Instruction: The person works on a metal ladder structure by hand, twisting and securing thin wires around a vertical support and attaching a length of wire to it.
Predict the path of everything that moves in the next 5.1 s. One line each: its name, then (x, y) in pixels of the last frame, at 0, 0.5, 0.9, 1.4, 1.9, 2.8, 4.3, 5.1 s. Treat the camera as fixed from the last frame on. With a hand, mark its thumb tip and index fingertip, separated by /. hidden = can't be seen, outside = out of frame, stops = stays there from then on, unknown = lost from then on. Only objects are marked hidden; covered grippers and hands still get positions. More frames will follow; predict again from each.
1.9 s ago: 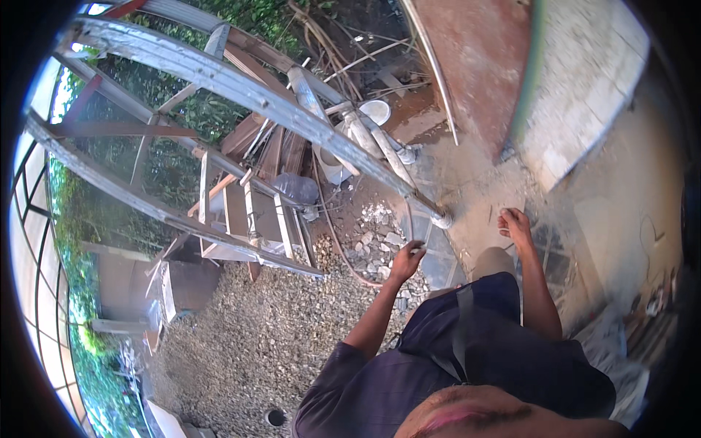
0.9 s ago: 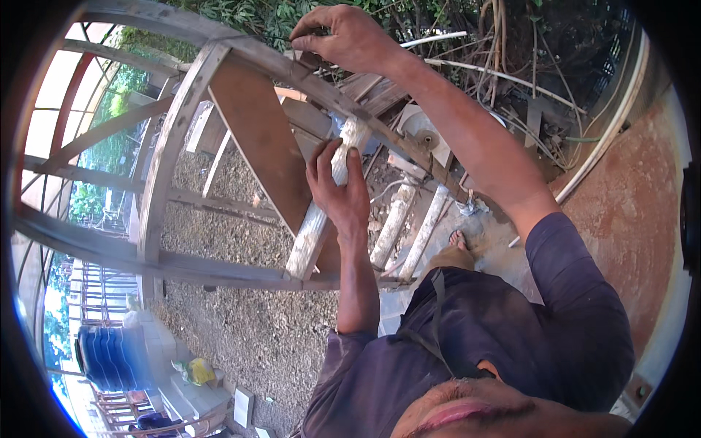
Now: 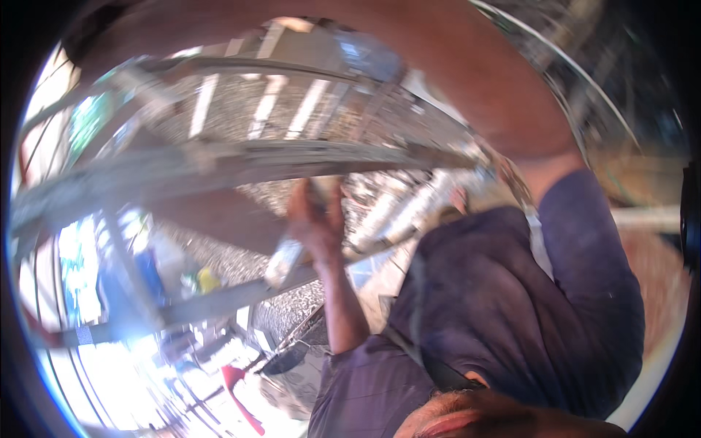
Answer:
thin dark tie wire: (220, 132) (220, 132) (41, 225) (94, 227) (183, 134) hidden (285, 113) (326, 83)
left hand: (335, 182)/(307, 175) (328, 180)/(311, 184) (318, 191)/(308, 190) (71, 271)/(66, 240) (106, 237)/(96, 214) (169, 210)/(157, 202) (288, 270)/(282, 235) (320, 177)/(291, 164)

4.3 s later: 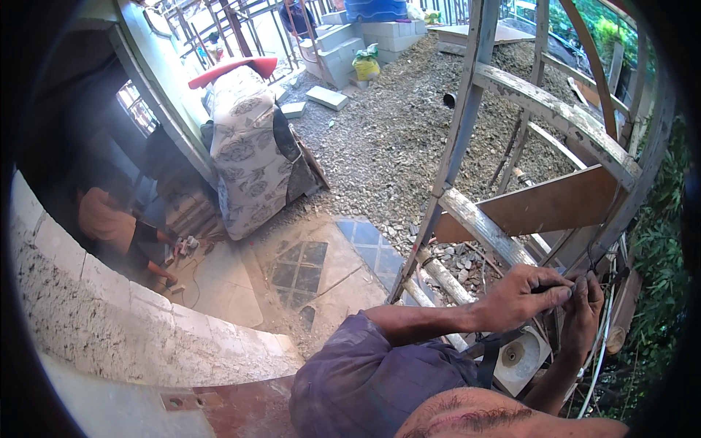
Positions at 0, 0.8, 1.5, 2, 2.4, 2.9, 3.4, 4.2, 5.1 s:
thin dark tie wire: (586, 268) (590, 302) (576, 281) (570, 279) (553, 293) (584, 281) (577, 279) (575, 267) (576, 274)
left hand: (564, 295)/(571, 288) (571, 304)/(584, 291) (560, 291)/(560, 293) (556, 306)/(579, 286) (560, 289)/(564, 281) (561, 281)/(572, 269) (556, 292)/(572, 275) (552, 283)/(564, 270) (568, 291)/(573, 271)
right hand: (584, 278)/(576, 280) (585, 319)/(573, 333) (596, 318)/(592, 311) (551, 314)/(557, 315) (548, 317)/(555, 308) (592, 299)/(586, 305) (546, 310)/(551, 308) (593, 285)/(585, 290) (540, 327)/(545, 313)

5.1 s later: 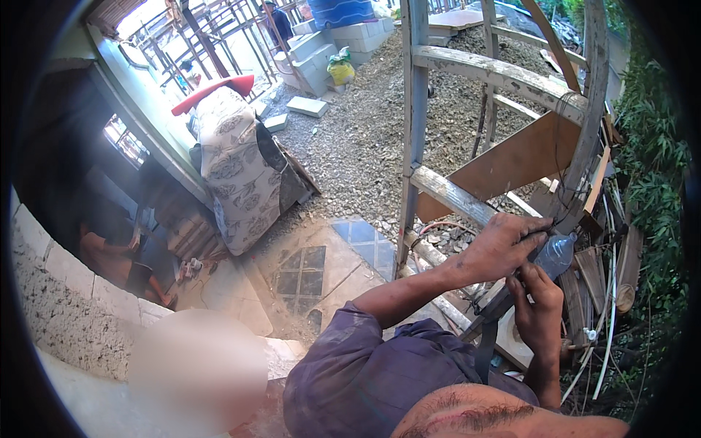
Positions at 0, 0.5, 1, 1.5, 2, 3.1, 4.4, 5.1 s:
thin dark tie wire: (552, 222) (558, 227) (550, 232) (548, 229) (552, 231) (559, 236) (549, 224) (546, 225)
left hand: (545, 240)/(548, 220) (536, 236)/(548, 221) (533, 254)/(550, 230) (534, 241)/(537, 235) (541, 258)/(557, 241) (533, 248)/(550, 235) (539, 241)/(549, 232) (530, 242)/(546, 232)
right hand: (524, 283)/(527, 267) (566, 241)/(561, 240) (520, 270)/(531, 255) (550, 283)/(553, 272) (511, 275)/(519, 257) (551, 252)/(543, 251) (520, 258)/(508, 248) (529, 251)/(520, 232)

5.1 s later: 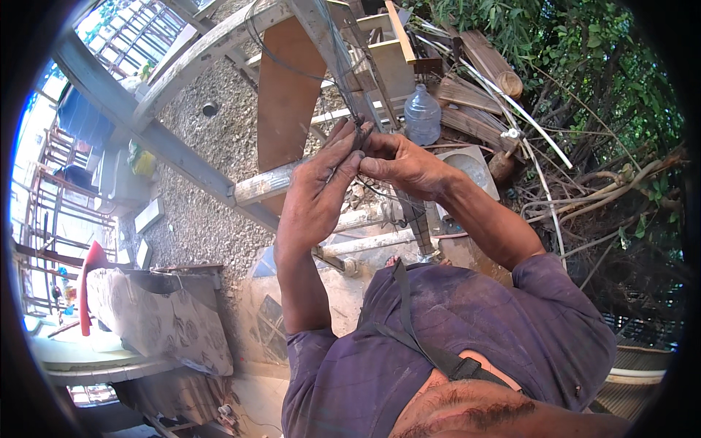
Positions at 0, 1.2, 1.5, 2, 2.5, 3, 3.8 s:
thin dark tie wire: (357, 126) (360, 126) (378, 128) (361, 122) (350, 124) (352, 121) (356, 125)
left hand: (357, 158)/(365, 131) (340, 149)/(341, 134) (360, 151)/(362, 133) (390, 146)/(396, 118) (354, 142)/(365, 126) (355, 145)/(361, 119) (372, 156)/(369, 113)
right hand: (365, 165)/(343, 156) (370, 133)/(365, 126) (399, 127)/(396, 120) (364, 178)/(367, 169) (377, 187)/(367, 155) (367, 142)/(358, 138) (386, 175)/(379, 162)

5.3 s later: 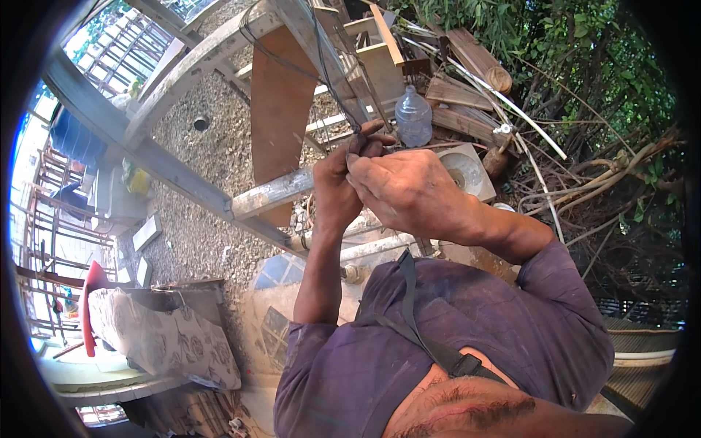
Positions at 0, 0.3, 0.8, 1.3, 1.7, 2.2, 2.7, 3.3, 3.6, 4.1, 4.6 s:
thin dark tie wire: (355, 129) (353, 129) (352, 128) (354, 130) (353, 135) (348, 123) (344, 134) (352, 143) (359, 136) (381, 155) (373, 154)
left hand: (375, 150)/(381, 125) (362, 164)/(364, 136) (351, 155)/(358, 124) (349, 160)/(351, 134) (389, 179)/(384, 133) (366, 157)/(351, 124) (348, 146)/(352, 123) (346, 160)/(340, 149) (322, 171)/(342, 170) (375, 188)/(378, 167) (354, 178)/(367, 172)
right hand: (362, 188)/(355, 171) (370, 189)/(361, 169) (363, 172)/(350, 168) (399, 155)/(395, 159) (350, 195)/(352, 186) (384, 189)/(378, 180) (376, 159)/(364, 149) (372, 144)/(363, 140) (391, 136)/(395, 135) (393, 148)/(397, 154) (394, 161)/(398, 165)

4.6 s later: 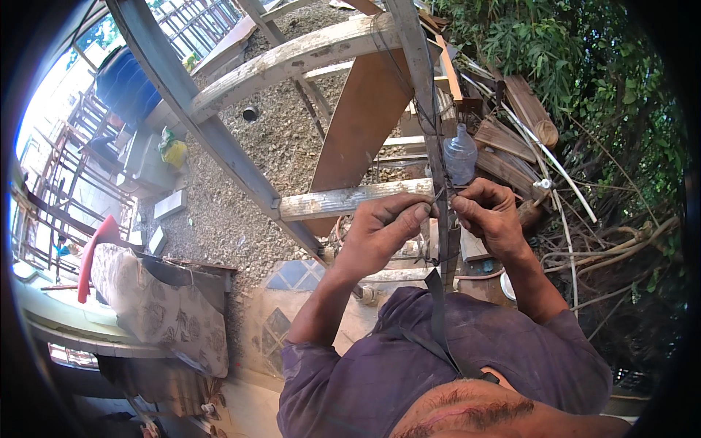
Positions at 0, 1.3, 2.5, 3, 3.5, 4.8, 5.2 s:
thin dark tie wire: (441, 191) (444, 178) (454, 177) (472, 164) (478, 166) (429, 189) (428, 190)
left hand: (422, 210)/(432, 206) (444, 206)/(445, 189) (443, 207)/(441, 193) (456, 218)/(454, 209) (456, 215)/(452, 210) (433, 217)/(433, 211) (439, 223)/(436, 213)
right hand: (458, 201)/(460, 205) (445, 210)/(435, 206) (458, 206)/(451, 196) (500, 143)/(494, 132) (517, 132)/(512, 136) (471, 230)/(471, 225) (459, 204)/(461, 199)

